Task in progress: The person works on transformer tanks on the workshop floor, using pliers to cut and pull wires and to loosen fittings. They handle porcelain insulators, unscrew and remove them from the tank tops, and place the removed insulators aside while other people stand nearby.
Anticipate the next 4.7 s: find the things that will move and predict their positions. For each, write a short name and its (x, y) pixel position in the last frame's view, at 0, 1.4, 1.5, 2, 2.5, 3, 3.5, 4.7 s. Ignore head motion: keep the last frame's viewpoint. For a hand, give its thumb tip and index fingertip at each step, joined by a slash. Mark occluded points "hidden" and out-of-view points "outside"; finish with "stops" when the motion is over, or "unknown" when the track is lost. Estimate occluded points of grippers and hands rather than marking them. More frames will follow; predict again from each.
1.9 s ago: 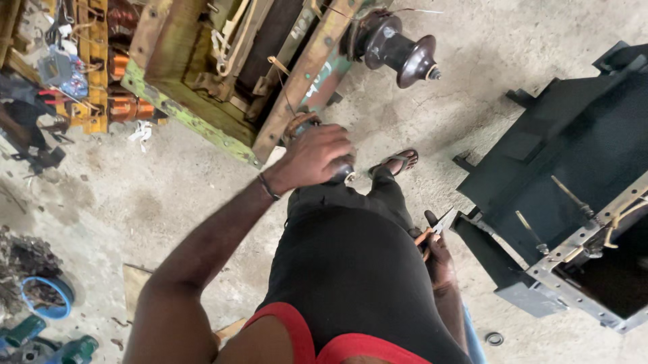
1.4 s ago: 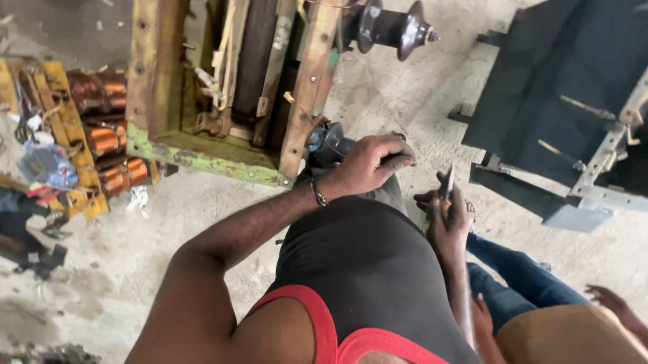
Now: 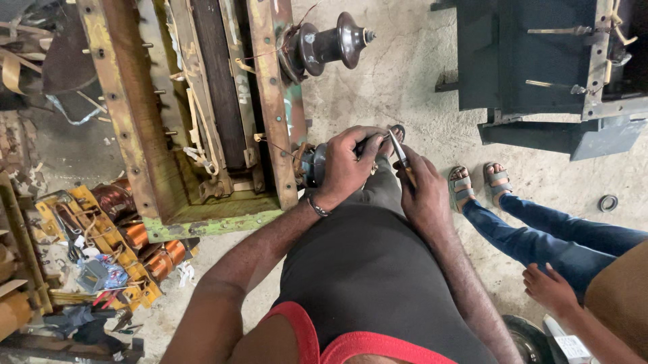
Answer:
orange-handled needle-nose pliers: (403, 160) (400, 172) (400, 170) (401, 164) (398, 168) (401, 170) (390, 175) (398, 145)
left hand: (379, 138)/(382, 132) (377, 142)/(384, 138) (377, 142)/(384, 137) (378, 136)/(385, 133) (379, 140)/(384, 134) (378, 141)/(380, 133) (368, 140)/(374, 135) (372, 120)/(378, 117)
right hand: (403, 173)/(403, 146) (396, 188)/(396, 169) (396, 186)/(397, 166) (404, 183)/(409, 160) (392, 181)/(394, 166) (394, 184)/(395, 169) (390, 183)/(378, 184) (398, 172)/(404, 150)

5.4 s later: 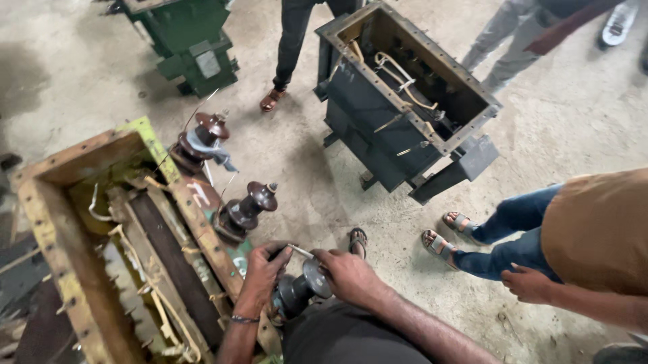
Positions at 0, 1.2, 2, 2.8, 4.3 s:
orange-handled needle-nose pliers: (309, 256) (315, 270) (312, 263) (312, 264) (304, 262)
left hand: (291, 248)/(295, 247) (291, 259)/(293, 259) (282, 256)/(282, 253) (284, 252)/(285, 251) (279, 249)/(279, 256)
right hand: (325, 274)/(315, 250) (321, 283)/(319, 281) (318, 279)/(315, 266) (316, 279)/(314, 266) (307, 272)/(305, 266)

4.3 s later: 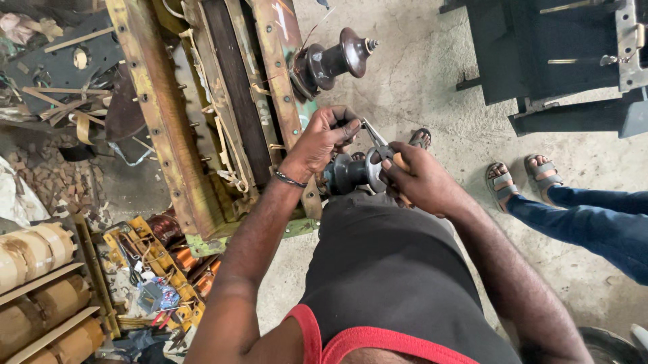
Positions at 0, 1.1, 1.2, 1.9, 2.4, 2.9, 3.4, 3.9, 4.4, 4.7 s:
orange-handled needle-nose pliers: (383, 150) (395, 147) (394, 145) (394, 142) (392, 130) (394, 128) (397, 152) (386, 157) (378, 156) (380, 152)
thin copper lead wire: (294, 152) (307, 154) (305, 153) (309, 153) (308, 151) (304, 148) stops
left hand: (359, 123)/(355, 131) (374, 125)/(373, 129) (375, 124)/(373, 128) (374, 121)/(378, 123) (374, 116)/(378, 117) (364, 108)/(371, 107) (359, 110)/(364, 109) (360, 116)/(365, 114) (355, 120)/(362, 114) (360, 119)/(369, 114)
right hand: (383, 164)/(381, 155) (394, 163)/(396, 152) (395, 162)/(397, 147) (399, 159)/(401, 147) (404, 150)/(407, 133) (414, 154)/(407, 121) (402, 165)/(379, 154) (390, 169)/(376, 167) (386, 163)/(366, 165) (385, 158)/(369, 163)

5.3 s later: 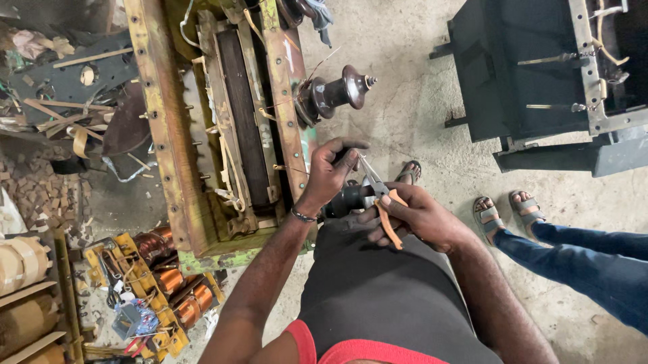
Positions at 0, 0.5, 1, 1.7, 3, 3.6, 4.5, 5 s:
orange-handled needle-nose pliers: (381, 190) (406, 187) (431, 181) (472, 155) (457, 63) (369, 41) (362, 49) (367, 62)
thin copper lead wire: (305, 173) (290, 171) hidden hidden hidden hidden hidden hidden
thin copper lead wire: (305, 82) (305, 82) (305, 82) (305, 82) (307, 84) (304, 84) (305, 96) (301, 96)
left hand: (359, 154)/(366, 149) (327, 141)/(333, 139) (281, 149)/(293, 157) (269, 232)/(278, 231) (341, 48)/(335, 47) (346, 43)/(345, 42) (351, 51)/(349, 53) (347, 53)/(349, 54)
right hand: (384, 195)/(368, 195) (406, 198)/(393, 197) (428, 192)/(419, 189) (473, 163)/(460, 156) (458, 74)/(452, 65) (387, 58)/(366, 29) (378, 69)/(367, 41) (367, 73)/(363, 68)

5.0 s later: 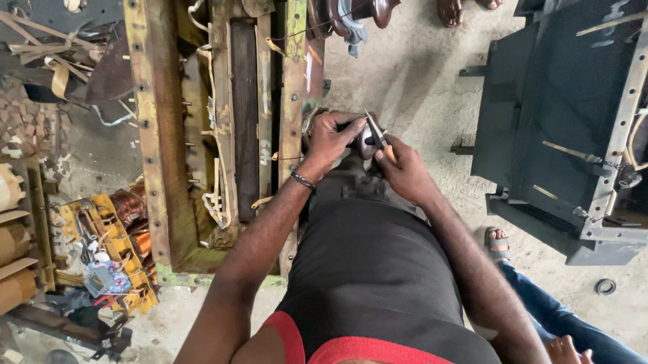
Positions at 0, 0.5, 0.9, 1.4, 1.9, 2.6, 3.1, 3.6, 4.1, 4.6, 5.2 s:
orange-handled needle-nose pliers: (381, 140) (380, 142) (375, 151) (378, 142) (377, 141) (373, 147) (376, 144) (376, 146) (377, 147) (377, 146) (369, 153)
thin copper lead wire: (303, 157) (302, 158) (300, 161) (296, 158) (296, 158) (289, 158) hidden hidden hidden hidden hidden
left hand: (363, 122)/(366, 120) (362, 127)/(364, 125) (357, 129)/(359, 129) (357, 122)/(361, 116) (356, 121)/(361, 117) (355, 119)/(358, 124) (354, 124)/(359, 123) (355, 123)/(357, 126) (359, 125)/(362, 127) (354, 124)/(356, 126) (349, 124)/(354, 125)
right hand: (377, 154)/(375, 141) (375, 156)/(372, 153) (377, 159)/(376, 166) (376, 157)/(374, 144) (378, 157)/(381, 137) (372, 158)/(367, 160) (375, 157)/(376, 152) (374, 161)/(374, 152) (375, 161)/(378, 151) (375, 162)/(377, 149) (369, 160)/(364, 166)

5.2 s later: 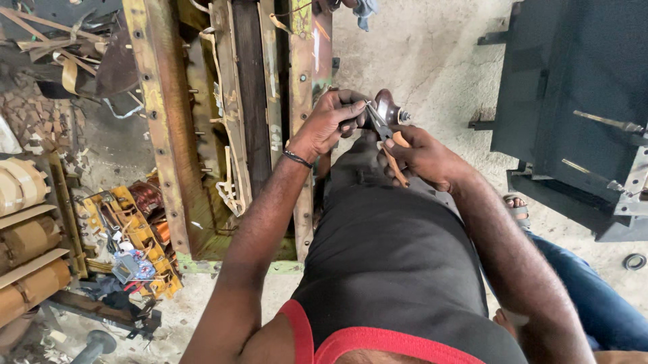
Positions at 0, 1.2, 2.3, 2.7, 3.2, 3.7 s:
orange-handled needle-nose pliers: (385, 132) (388, 127) (388, 119) (383, 110) (428, 124) (450, 131)
thin copper lead wire: hidden hidden hidden hidden (321, 82) (308, 87)
left hand: (362, 103)/(368, 103) (361, 104)/(363, 105) (370, 102)/(373, 101) (367, 97)/(373, 95) (316, 78)/(331, 92) (301, 86)/(323, 88)
right hand: (385, 140)/(379, 147) (389, 145)/(390, 136) (395, 142)/(399, 123) (392, 144)/(401, 116) (429, 144)/(432, 117) (444, 144)/(449, 127)

